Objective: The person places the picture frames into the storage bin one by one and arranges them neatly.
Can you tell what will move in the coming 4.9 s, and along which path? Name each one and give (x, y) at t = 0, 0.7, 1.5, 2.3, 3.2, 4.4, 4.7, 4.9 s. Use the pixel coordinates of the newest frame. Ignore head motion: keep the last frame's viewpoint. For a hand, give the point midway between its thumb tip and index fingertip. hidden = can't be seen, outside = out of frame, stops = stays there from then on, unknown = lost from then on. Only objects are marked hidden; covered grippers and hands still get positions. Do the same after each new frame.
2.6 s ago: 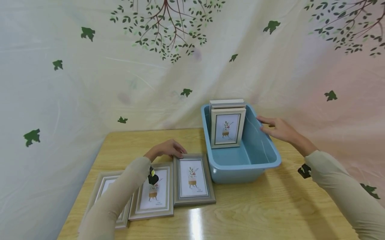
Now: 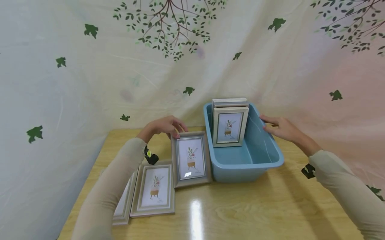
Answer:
silver picture frame with plant print: (191, 158) (186, 150) (179, 130) (183, 117) (200, 102) (229, 113) (230, 115) (229, 118)
left hand: (184, 134) (179, 125) (171, 103) (171, 90) (183, 76) (217, 90) (219, 95) (219, 99)

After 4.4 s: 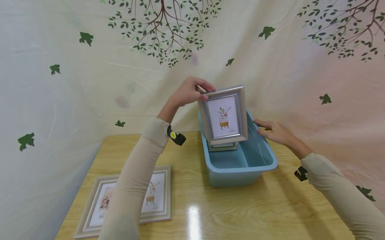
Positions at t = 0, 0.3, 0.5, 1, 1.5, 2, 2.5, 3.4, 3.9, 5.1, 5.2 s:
silver picture frame with plant print: (223, 117) (224, 119) (223, 122) (224, 130) (223, 134) (222, 136) (223, 137) (224, 137) stops
left hand: (211, 95) (212, 100) (213, 103) (218, 111) (218, 116) (216, 120) (219, 120) (220, 119) (220, 119) (217, 118) (215, 117)

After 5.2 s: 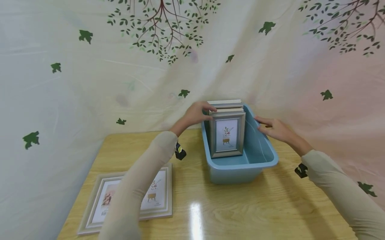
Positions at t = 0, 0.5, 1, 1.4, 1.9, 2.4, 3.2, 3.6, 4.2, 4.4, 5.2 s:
cream picture frame with plant print: (152, 190) (152, 190) (152, 190) (152, 190) (152, 190) (147, 191) (148, 188) (149, 184) (150, 181) (151, 180) (154, 174)
left hand: (215, 115) (194, 120) (170, 137) (155, 150) (147, 163) (145, 166) (146, 163) (147, 160) (148, 155) (150, 154) (155, 146)

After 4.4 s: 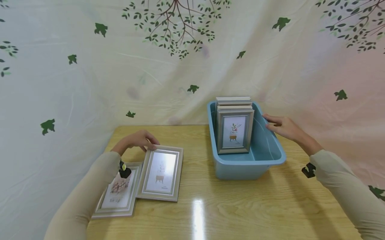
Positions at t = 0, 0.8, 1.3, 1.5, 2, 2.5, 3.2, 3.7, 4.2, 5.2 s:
cream picture frame with plant print: (161, 172) (164, 166) (166, 160) (166, 157) (170, 145) (174, 128) (197, 111) (222, 108) (237, 109) (236, 127)
left hand: (158, 147) (163, 140) (162, 135) (161, 132) (162, 120) (164, 101) (183, 82) (209, 79) (226, 81) (230, 102)

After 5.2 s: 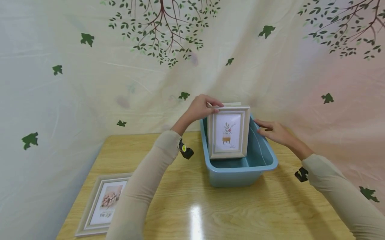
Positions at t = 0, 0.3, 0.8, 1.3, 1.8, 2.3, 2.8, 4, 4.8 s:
cream picture frame with plant print: (227, 133) (227, 136) (227, 140) (226, 141) stops
left hand: (221, 108) (221, 115) (220, 121) (220, 125) (220, 126) (220, 125) (220, 124) (205, 123) (162, 137)

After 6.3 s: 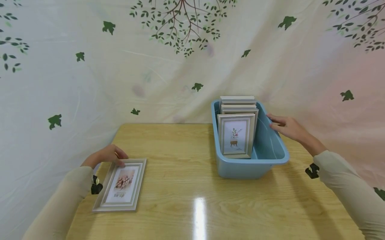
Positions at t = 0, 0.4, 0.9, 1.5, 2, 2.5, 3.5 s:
cream picture frame with pink flower print: (122, 184) (122, 184) (122, 183) (122, 181) (128, 175) (136, 171) (145, 162)
left hand: (126, 163) (122, 163) (120, 163) (121, 161) (126, 155) (129, 150) (138, 138)

